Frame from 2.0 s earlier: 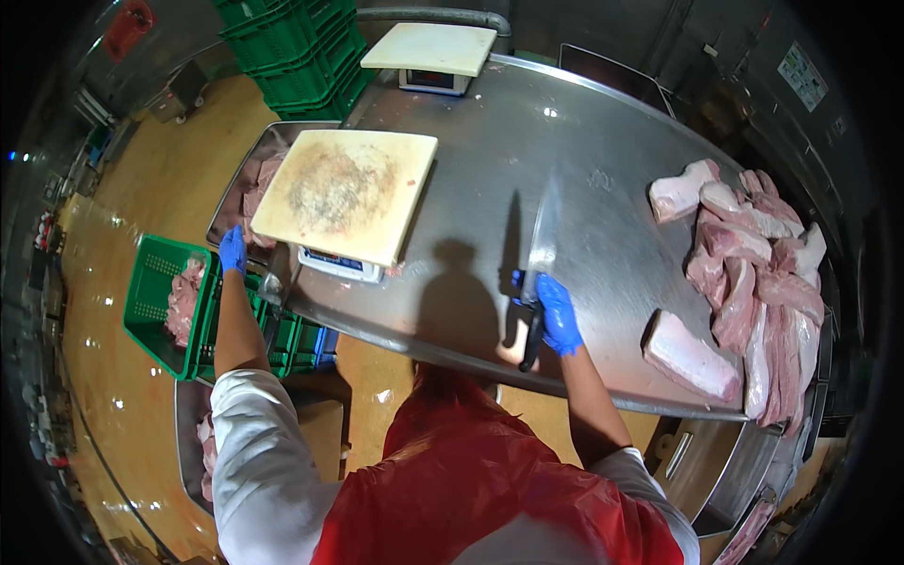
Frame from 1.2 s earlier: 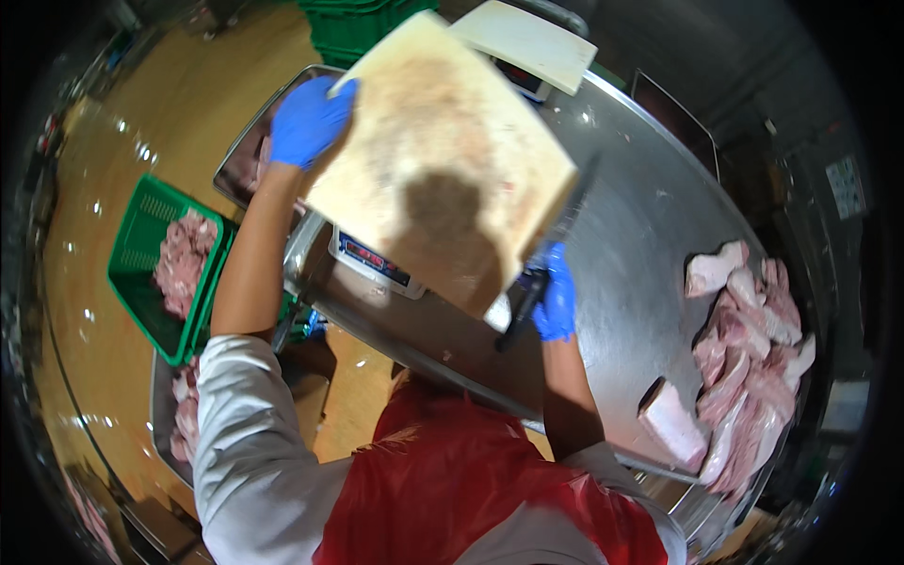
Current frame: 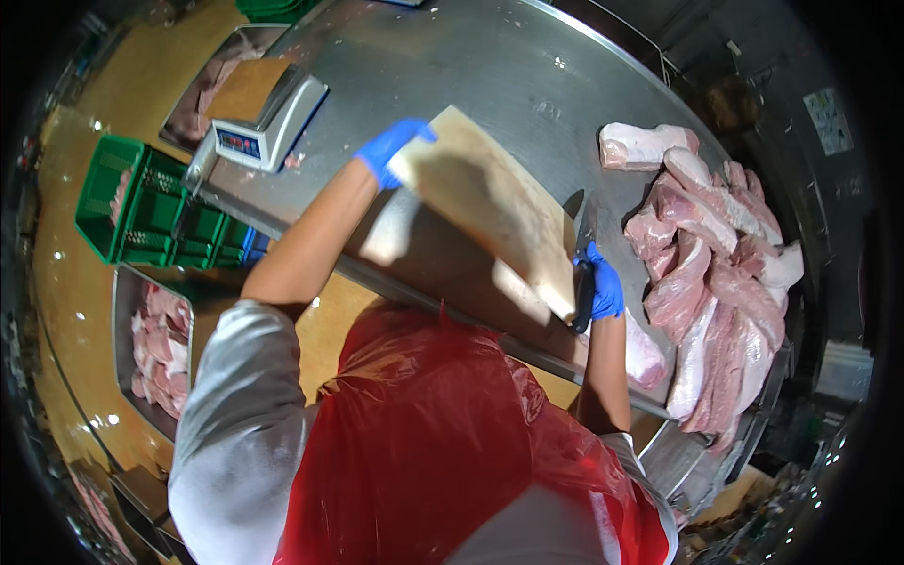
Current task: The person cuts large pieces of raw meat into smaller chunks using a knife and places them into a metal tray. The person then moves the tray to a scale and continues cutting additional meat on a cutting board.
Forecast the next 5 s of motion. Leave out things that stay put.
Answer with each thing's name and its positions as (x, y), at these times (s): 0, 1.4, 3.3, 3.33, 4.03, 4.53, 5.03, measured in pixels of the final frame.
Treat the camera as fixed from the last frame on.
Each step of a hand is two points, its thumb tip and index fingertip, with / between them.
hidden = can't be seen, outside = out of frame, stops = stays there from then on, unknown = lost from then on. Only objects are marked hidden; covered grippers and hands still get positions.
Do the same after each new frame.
large knife with black handle: (585, 254) (600, 423) (597, 328) (591, 324) (582, 355) (634, 351) (586, 293)
stained cream cutting board: (492, 209) (476, 242) (501, 246) (501, 246) (519, 270) (584, 301) (585, 290)
fat-covered pork loin: (636, 350) (636, 350) (551, 255) (546, 249) (554, 250) (602, 282) (614, 286)
left hand: (434, 138)/(451, 146) (437, 211)/(427, 181) (520, 247)/(544, 212) (509, 235)/(529, 204) (479, 204)/(465, 198) (544, 248)/(531, 226) (557, 300)/(582, 237)
right hand: (590, 243)/(579, 254) (599, 427)/(591, 415) (600, 336)/(583, 318) (598, 333)/(580, 310) (578, 363)/(567, 351) (618, 365)/(614, 367) (572, 329)/(579, 325)

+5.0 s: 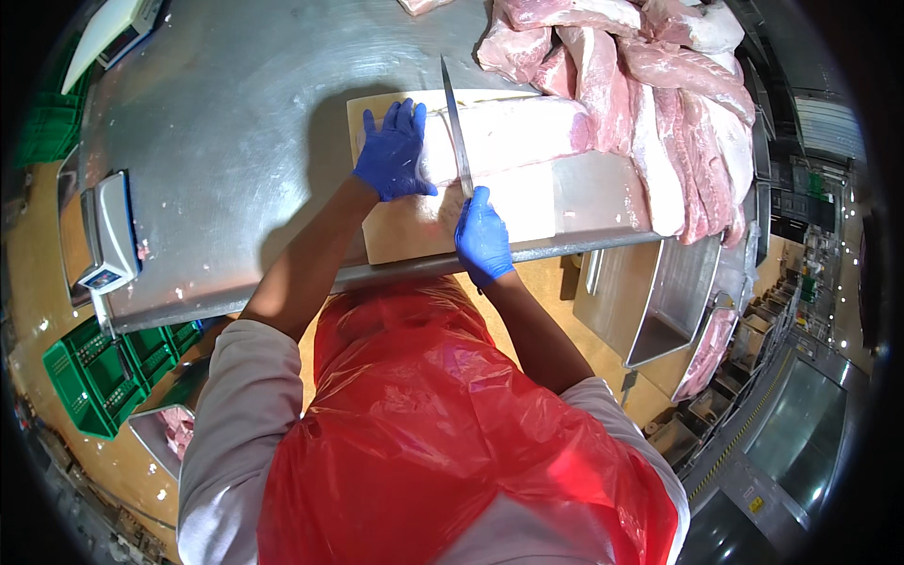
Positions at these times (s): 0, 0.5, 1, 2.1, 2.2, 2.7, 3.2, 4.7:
large knife with black handle: (462, 162) (477, 212) (471, 216) (530, 203) (532, 193) (508, 138) (516, 218) (555, 277)
fat-covered pork loin: (487, 137) (479, 136) (514, 132) (507, 130) (506, 130) (498, 131) (534, 127) (207, 98)
cut pork chunk: hidden hidden (403, 135) (179, 30) stops
cut pork chunk: hidden hidden hidden hidden hidden hidden (444, 94) (183, 60)
left hand: (432, 191)/(415, 107) (428, 179)/(422, 115) (423, 144)/(405, 92) (474, 163)/(476, 101) (475, 162)/(474, 100) (477, 164)/(476, 102) (450, 124)/(426, 72) (267, 72)/(259, 52)
right hand: (469, 212)/(476, 202) (486, 264)/(494, 248) (490, 266)/(492, 260) (542, 251)/(549, 251) (544, 241)/(551, 241) (523, 184)/(528, 175) (535, 274)/(537, 272) (539, 299)/(541, 303)

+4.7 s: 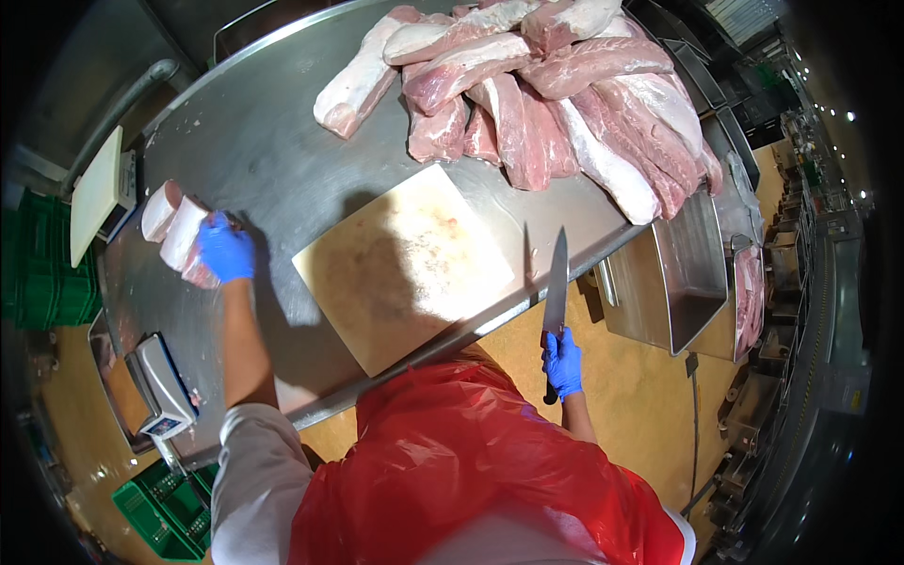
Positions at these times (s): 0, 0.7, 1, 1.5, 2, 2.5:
large knife with black handle: (555, 311) (577, 253) (609, 255) (610, 255) (573, 251) (550, 212)
fat-covered pork loin: (208, 264) (169, 288) stops
long pork loin with pink end: (572, 21) (597, 5) (598, 7) (578, 52) (463, 241) (468, 236)
left hand: (248, 230)/(235, 215) (554, 46)/(542, 4) (564, 34)/outside (530, 83)/(519, 86) (382, 255)/(379, 230) (396, 278)/(377, 239)
right hand: (548, 336)/(552, 339) (575, 281)/(575, 288) (602, 276)/(602, 283) (603, 277)/(601, 283) (567, 276)/(564, 275) (540, 222)/(537, 225)

